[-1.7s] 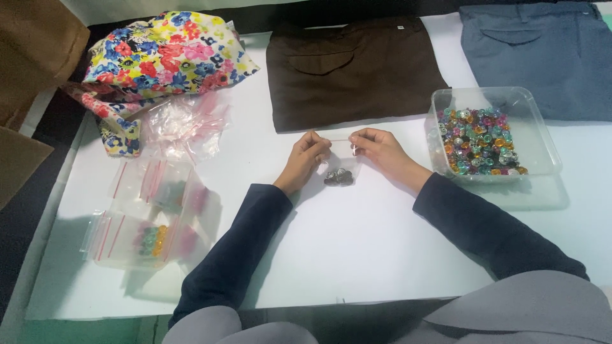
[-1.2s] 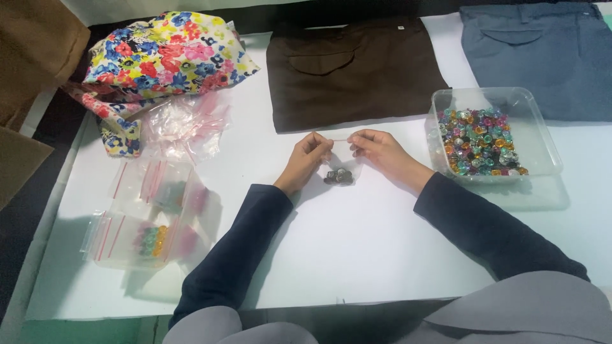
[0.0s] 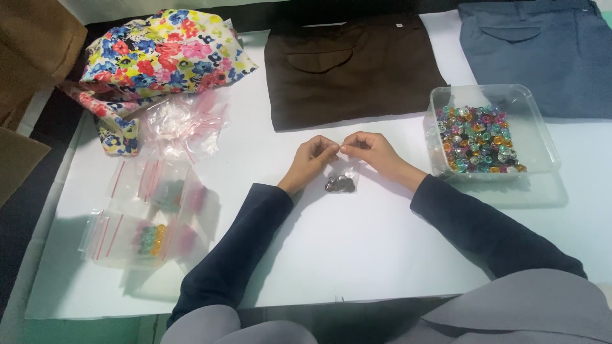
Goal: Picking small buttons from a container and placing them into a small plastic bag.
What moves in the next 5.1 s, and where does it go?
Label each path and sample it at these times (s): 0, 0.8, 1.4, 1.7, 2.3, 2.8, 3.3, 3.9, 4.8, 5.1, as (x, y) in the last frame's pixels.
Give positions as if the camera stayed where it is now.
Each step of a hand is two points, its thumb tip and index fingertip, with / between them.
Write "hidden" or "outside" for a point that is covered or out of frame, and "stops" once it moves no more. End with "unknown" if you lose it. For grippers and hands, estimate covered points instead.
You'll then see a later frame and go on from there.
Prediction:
small zip bag of dark buttons: (340, 173) (336, 169) (334, 170) (333, 170) (258, 144) (173, 202) (174, 236) (171, 240) (173, 245) (170, 246)
left hand: (338, 146)/(338, 148) (337, 144)/(337, 141) (338, 144)/(338, 149) (338, 143)/(338, 143) (262, 151)/(238, 126) (137, 240)/(112, 225) (142, 245)/(141, 238) (144, 243)/(133, 240) (150, 251)/(145, 253) (142, 253)/(140, 255)
right hand: (342, 147)/(340, 148) (344, 147)/(344, 148) (345, 145)/(344, 148) (341, 144)/(341, 145) (262, 125)/(256, 124) (160, 186)/(152, 185) (150, 238)/(135, 231) (155, 241)/(136, 232) (164, 244)/(151, 247) (159, 244)/(147, 246)

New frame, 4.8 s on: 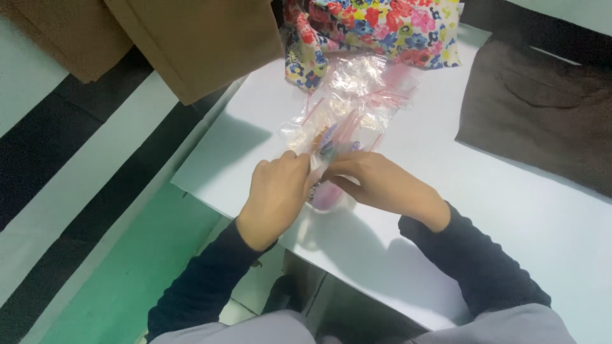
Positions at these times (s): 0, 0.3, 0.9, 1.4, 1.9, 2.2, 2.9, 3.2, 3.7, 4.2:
left hand: (307, 179)/(300, 178) (303, 177)/(299, 178) (302, 176)/(298, 179) (317, 175)/(309, 164) (385, 216)/(394, 196) (401, 206)/(400, 183) (512, 233)/(515, 206) outside outside outside
right hand: (334, 182)/(317, 177) (331, 179)/(316, 175) (329, 186)/(316, 183) (338, 185)/(329, 161) (392, 182)/(396, 156) (402, 195)/(407, 171) (529, 268)/(527, 251) outside outside outside

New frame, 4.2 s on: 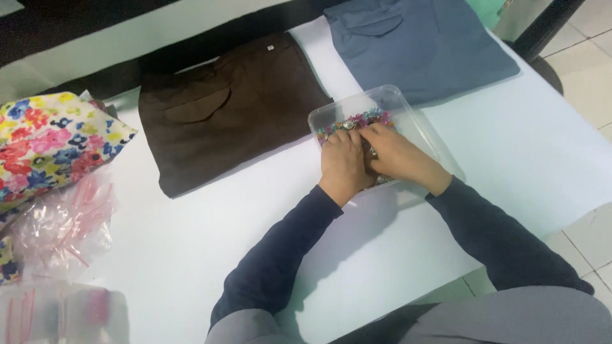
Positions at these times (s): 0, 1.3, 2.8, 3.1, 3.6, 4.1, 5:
shiny silver button: hidden hidden hidden (362, 123) (294, 166) (274, 192) (273, 189)
left hand: (372, 176)/(350, 136) (364, 156)/(357, 122) (359, 141)/(360, 124) (359, 133)/(361, 126) (297, 166)/(290, 152) (279, 192)/(269, 181) (268, 179)/(266, 172)
right hand: (372, 161)/(358, 135) (376, 131)/(371, 117) (365, 132)/(361, 124) (364, 130)/(360, 114) (304, 164)/(290, 138) (282, 190)/(270, 162) (281, 177)/(274, 161)

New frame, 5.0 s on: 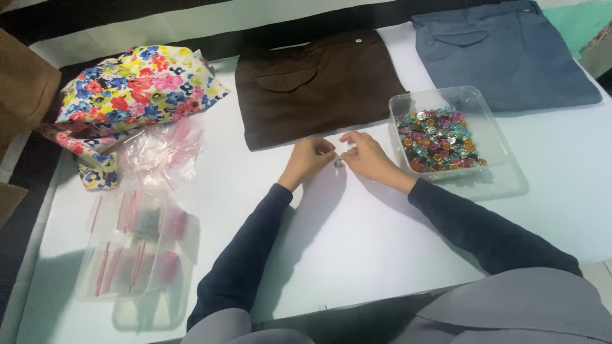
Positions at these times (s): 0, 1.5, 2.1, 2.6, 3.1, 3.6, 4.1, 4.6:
shiny silver button: hidden hidden hidden hidden hidden hidden (441, 116) (372, 138)
left hand: (334, 155)/(333, 149) (415, 146)/(414, 130) (430, 130)/(429, 113) (431, 129)/(427, 125) (432, 127)/(428, 123) (433, 136)/(434, 115) (441, 119)/(438, 115) (370, 139)/(369, 134)
right hand: (346, 155)/(343, 140) (434, 139)/(427, 122) (453, 126)/(438, 110) (454, 126)/(433, 110) (447, 118)/(441, 106) (451, 112)/(451, 104) (442, 122)/(437, 118) (403, 117)/(395, 110)

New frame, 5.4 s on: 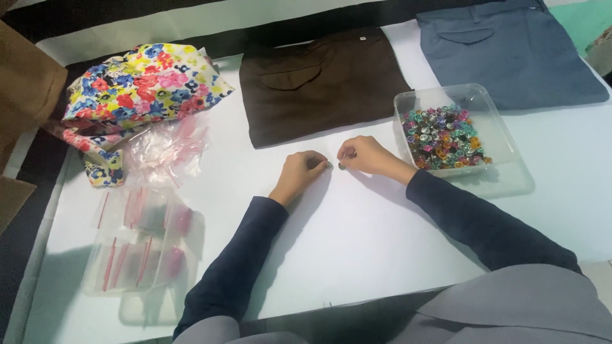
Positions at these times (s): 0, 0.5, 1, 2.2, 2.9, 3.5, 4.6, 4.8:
shiny silver button: (342, 165) (341, 165) (341, 166) (331, 177) stops
shiny silver button: (329, 164) (329, 167) (326, 167) (319, 182) stops
shiny silver button: hidden hidden hidden hidden hidden (450, 124) (391, 131) (332, 164)
left hand: (325, 163)/(326, 160) (325, 164)/(325, 161) (325, 165)/(323, 159) (418, 159)/(412, 145) (433, 136)/(431, 132) (437, 130)/(440, 122) (381, 139)/(382, 132) (333, 165)/(334, 160)
right hand: (343, 163)/(339, 159) (342, 160)/(339, 159) (342, 161)/(339, 158) (439, 164)/(418, 136) (452, 126)/(443, 122) (442, 128)/(442, 128) (387, 139)/(389, 122) (344, 160)/(341, 148)

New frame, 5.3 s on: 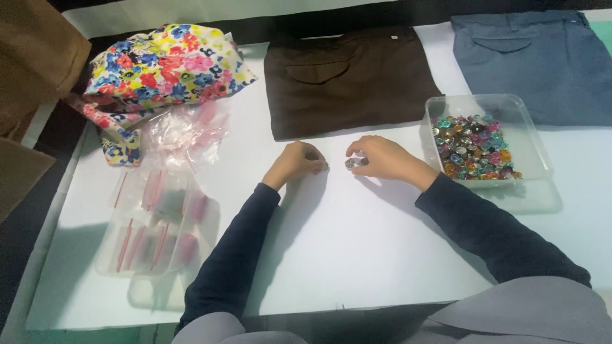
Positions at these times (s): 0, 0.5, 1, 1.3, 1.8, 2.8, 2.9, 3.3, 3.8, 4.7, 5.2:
left hand: (324, 166)/(324, 159) (328, 166)/(326, 161) (328, 154)/(325, 151) (375, 136)/(377, 120) (452, 155)/(450, 144) (459, 137)/(462, 120) (462, 138)/(466, 120) (474, 131)/(472, 123) (465, 142)/(472, 133) (482, 137)/(478, 130) (480, 137)/(476, 133)
right hand: (354, 170)/(348, 158) (350, 169)/(345, 162) (354, 163)/(352, 152) (409, 124)/(409, 114) (464, 172)/(454, 135) (481, 135)/(471, 127) (483, 134)/(472, 126) (480, 137)/(473, 128) (482, 142)/(481, 139) (484, 139)/(488, 118) (487, 132)/(483, 126)

